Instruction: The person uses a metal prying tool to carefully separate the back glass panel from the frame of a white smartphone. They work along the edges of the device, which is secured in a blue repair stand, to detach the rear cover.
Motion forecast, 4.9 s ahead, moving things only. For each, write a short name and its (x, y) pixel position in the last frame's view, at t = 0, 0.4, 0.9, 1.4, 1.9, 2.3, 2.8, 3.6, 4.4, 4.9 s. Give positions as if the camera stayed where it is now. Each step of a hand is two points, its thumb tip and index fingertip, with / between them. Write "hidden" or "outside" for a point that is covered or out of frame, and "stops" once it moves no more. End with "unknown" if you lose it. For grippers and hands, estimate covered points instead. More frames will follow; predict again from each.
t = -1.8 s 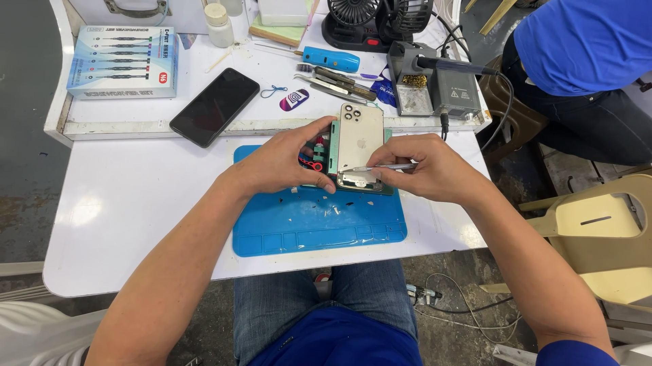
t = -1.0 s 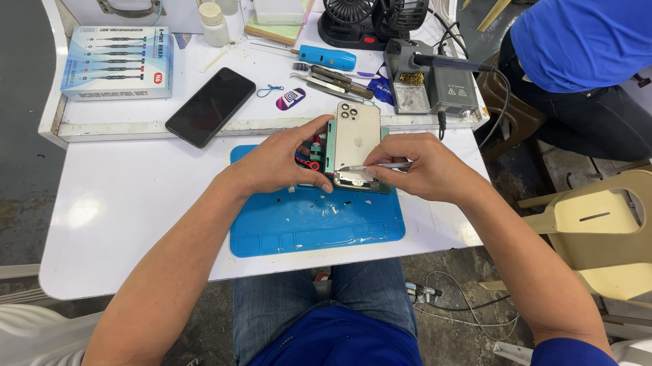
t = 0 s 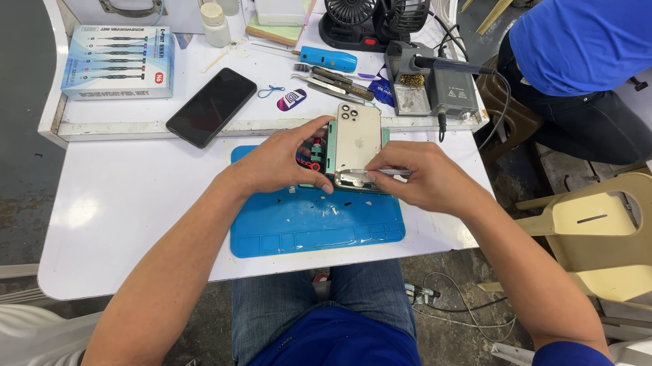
metal prying knife: (376, 171) (373, 184) (369, 185) (371, 185) (369, 185) (368, 187) (364, 184) stops
right hand: (372, 173)/(364, 172) (373, 184)/(364, 184) (370, 188)/(362, 185) (371, 188)/(363, 186) (370, 184)/(363, 186) (366, 190)/(361, 189) (367, 191)/(362, 189) stops

